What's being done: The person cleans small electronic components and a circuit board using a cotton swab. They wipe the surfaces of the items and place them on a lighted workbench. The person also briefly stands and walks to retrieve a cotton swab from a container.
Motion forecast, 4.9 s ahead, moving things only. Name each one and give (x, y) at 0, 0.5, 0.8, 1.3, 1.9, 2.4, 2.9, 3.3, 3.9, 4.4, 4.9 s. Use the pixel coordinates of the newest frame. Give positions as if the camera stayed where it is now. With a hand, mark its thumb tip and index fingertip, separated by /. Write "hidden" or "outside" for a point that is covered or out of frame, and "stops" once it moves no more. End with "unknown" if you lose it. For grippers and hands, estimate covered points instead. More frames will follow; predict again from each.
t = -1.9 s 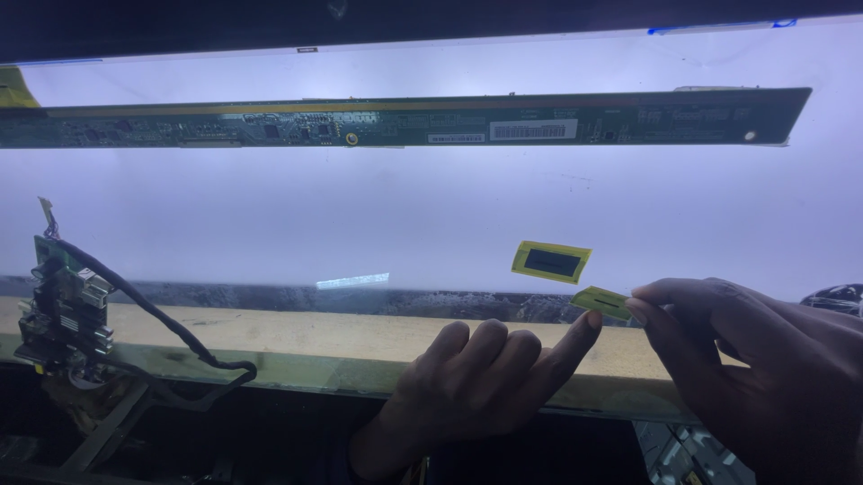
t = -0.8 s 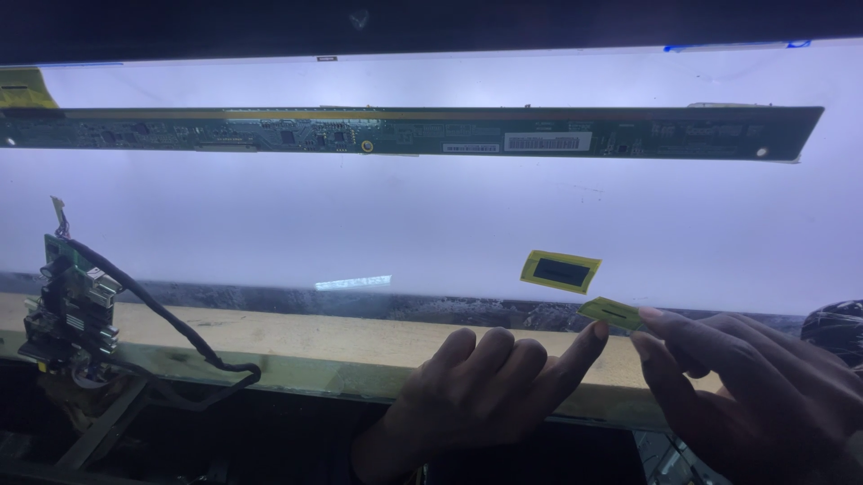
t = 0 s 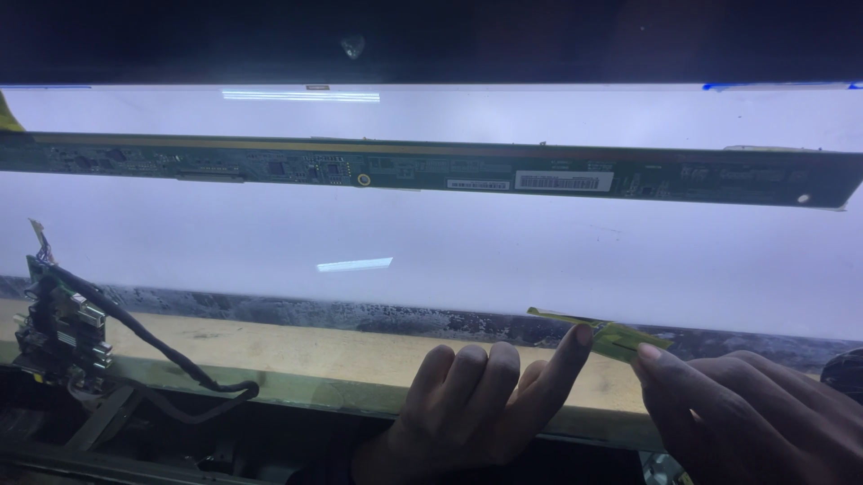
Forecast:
yellow flex film with black rectangle: (566, 319) (564, 317) (565, 316) (566, 296) stops
left hand: (569, 347)/(583, 326) (567, 343)/(584, 324) (561, 343)/(586, 321) (527, 362)/(622, 350) (558, 399)/(644, 430) (565, 476)/outside outside outside outside/(572, 484) (564, 483)/outside (565, 468)/(602, 472)
right hand: (643, 383)/(638, 349) (652, 397)/(634, 349) (655, 398)/(634, 347) (654, 381)/(699, 368) outside outside outside unknown

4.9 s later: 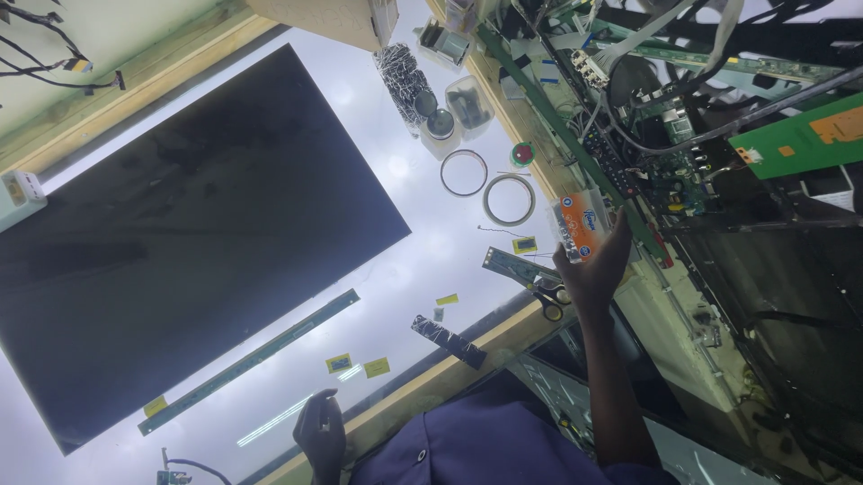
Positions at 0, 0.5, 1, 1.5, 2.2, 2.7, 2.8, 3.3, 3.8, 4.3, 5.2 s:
translucent dispenser bottle with metal cap: (440, 132) (440, 132) (464, 135) (488, 121) stops
clear plastic bottle with dark cap: (468, 105) (468, 105) (470, 102) (499, 85) stops
black and white crinkled packet: (403, 85) (403, 85) (403, 85) (403, 85) (400, 74) (373, 90) (372, 98) (391, 122) stops
small white cotton wad: hidden hidden hidden hidden hidden hidden hidden (403, 273) outside outside outside
left hand: (327, 400)/(336, 395) (323, 399)/(332, 396) (320, 396)/(325, 392) (315, 396)/(322, 392) (312, 401)/(317, 394) (315, 406)/(317, 399) (315, 407)/(317, 400) (302, 434)/(307, 456) outside outside outside
right hand: (563, 245)/(623, 212) (446, 178)/(490, 127) (445, 145)/(468, 89) (400, 147)/(400, 106) (421, 94)/(404, 45) (381, 106)/(365, 83) (377, 105)/(380, 80) (404, 284)/(412, 254) (422, 479)/(423, 436) (477, 471)/(480, 470) (560, 469)/outside

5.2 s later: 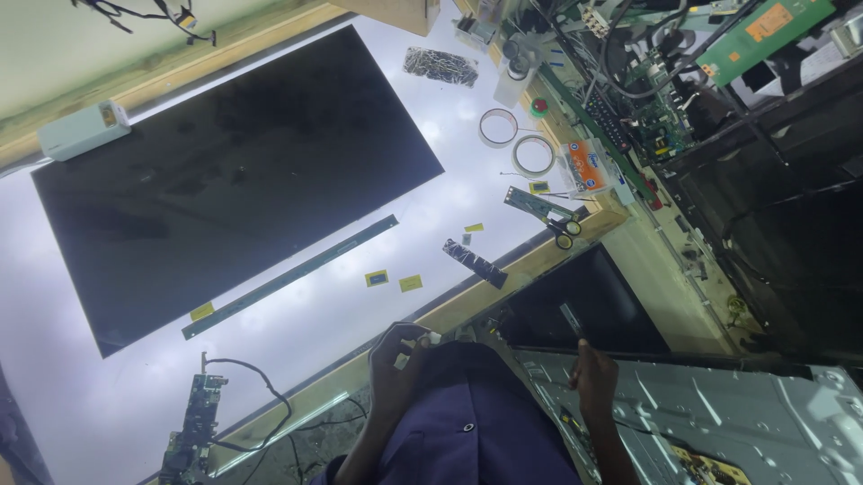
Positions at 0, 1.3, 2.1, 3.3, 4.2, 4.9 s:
small white cotton wad: (433, 338) (449, 323) (479, 252) (475, 290) (489, 225) hidden
left hand: (425, 339)/(431, 338) (443, 327)/(442, 317) (480, 257)/(473, 250) (468, 294)/(470, 294) (484, 234)/(485, 224) (455, 221)/(463, 207)
right hand: (583, 342)/(575, 376) (451, 326)/(451, 315) (483, 256)/(478, 258) (478, 278)/(474, 283) (489, 217)/(495, 222) (529, 54)/(530, 56)

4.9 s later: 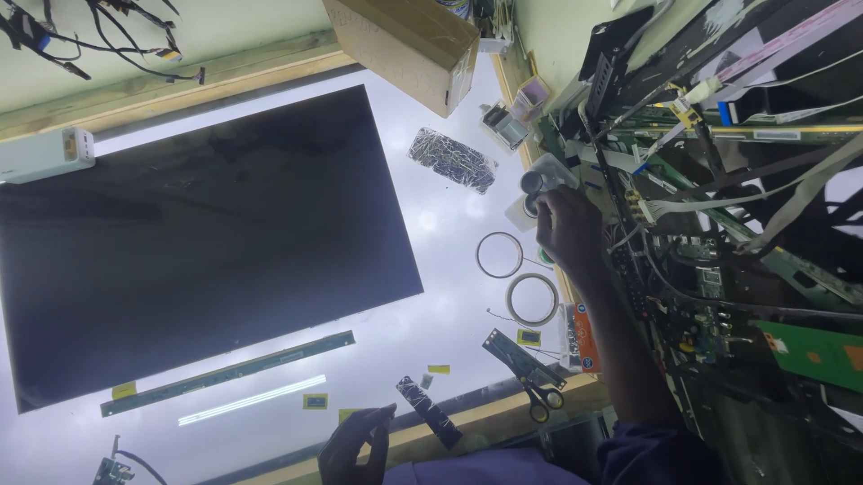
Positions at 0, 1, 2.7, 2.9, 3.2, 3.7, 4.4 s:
small white cotton wad: hidden hidden hidden hidden (301, 443) (320, 412) (307, 400)
left hand: (382, 420)/(393, 410) (383, 418)/(390, 409) (259, 426)/(270, 420) (275, 414)/(285, 411) (278, 405)/(284, 397) stops
right hand: (541, 202)/(541, 207) (532, 197)/(531, 200) (553, 192)/(551, 188) unknown

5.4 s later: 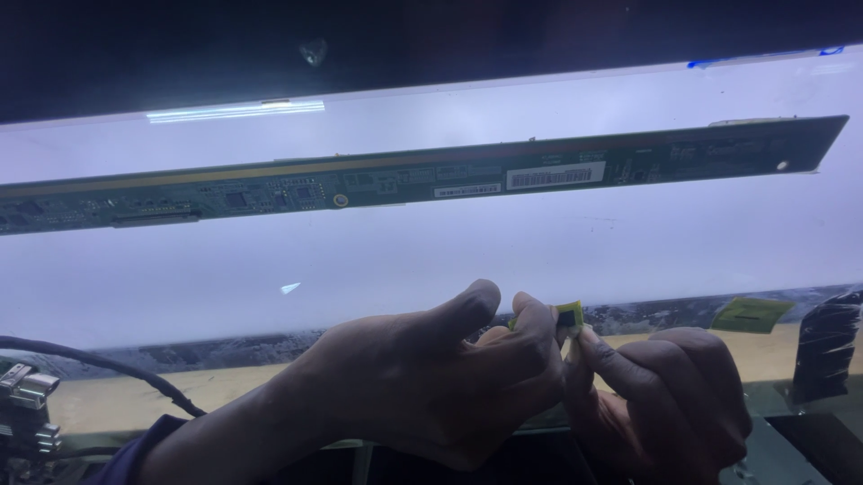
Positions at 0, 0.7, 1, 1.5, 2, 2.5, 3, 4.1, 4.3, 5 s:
yellow flex film with black rectangle: (561, 318) (568, 315) (569, 315) (569, 316) (569, 317) (571, 322) (547, 328) (569, 333) stops
small white cotton wad: (577, 331) (585, 339) (585, 338) (585, 340) (598, 350) (602, 354) (599, 351) (568, 369) (567, 368) hidden
left hand: (526, 342)/(557, 335) (519, 326)/(564, 331) (522, 322)/(550, 329) (526, 327)/(550, 332) (557, 323)/(547, 326) (541, 370)/(543, 343) (502, 388)/(491, 383) (517, 394)/(528, 359) (523, 407)/(506, 363) (529, 407)/(495, 371)
right hand: (591, 325)/(587, 349) (597, 335)/(595, 345) (594, 339)/(596, 346) (593, 342)/(597, 345) (599, 351)/(612, 360) (613, 354)/(617, 361) (614, 345)/(620, 360) (580, 358)/(577, 384) (553, 371)/(561, 380) (551, 379)/(562, 386)

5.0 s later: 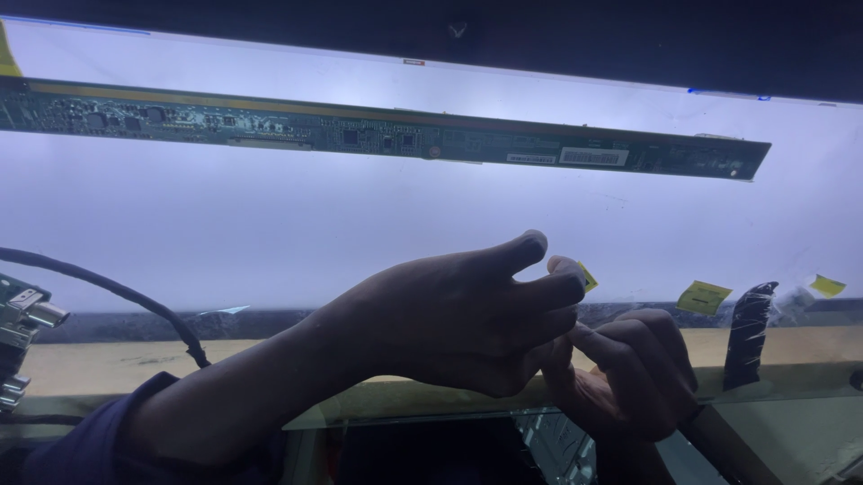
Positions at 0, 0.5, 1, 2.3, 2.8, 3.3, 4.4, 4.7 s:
small white cotton wad: hidden hidden (591, 312) (601, 291) (591, 294) (586, 307) (586, 309) (597, 305)
left hand: (562, 328)/(524, 311) (556, 329)/(528, 308) (555, 326)/(548, 307) (559, 307)/(576, 287) (531, 281)/(581, 279) (523, 293)/(573, 292) (543, 297)/(578, 291) (546, 293)/(590, 288)
right hand: (563, 327)/(570, 335) (566, 317)/(571, 334) (599, 310)/(607, 341) (607, 282)/(613, 311) (585, 296)/(599, 301) (581, 315)/(595, 307) (582, 316)/(599, 307) (593, 310)/(607, 308)

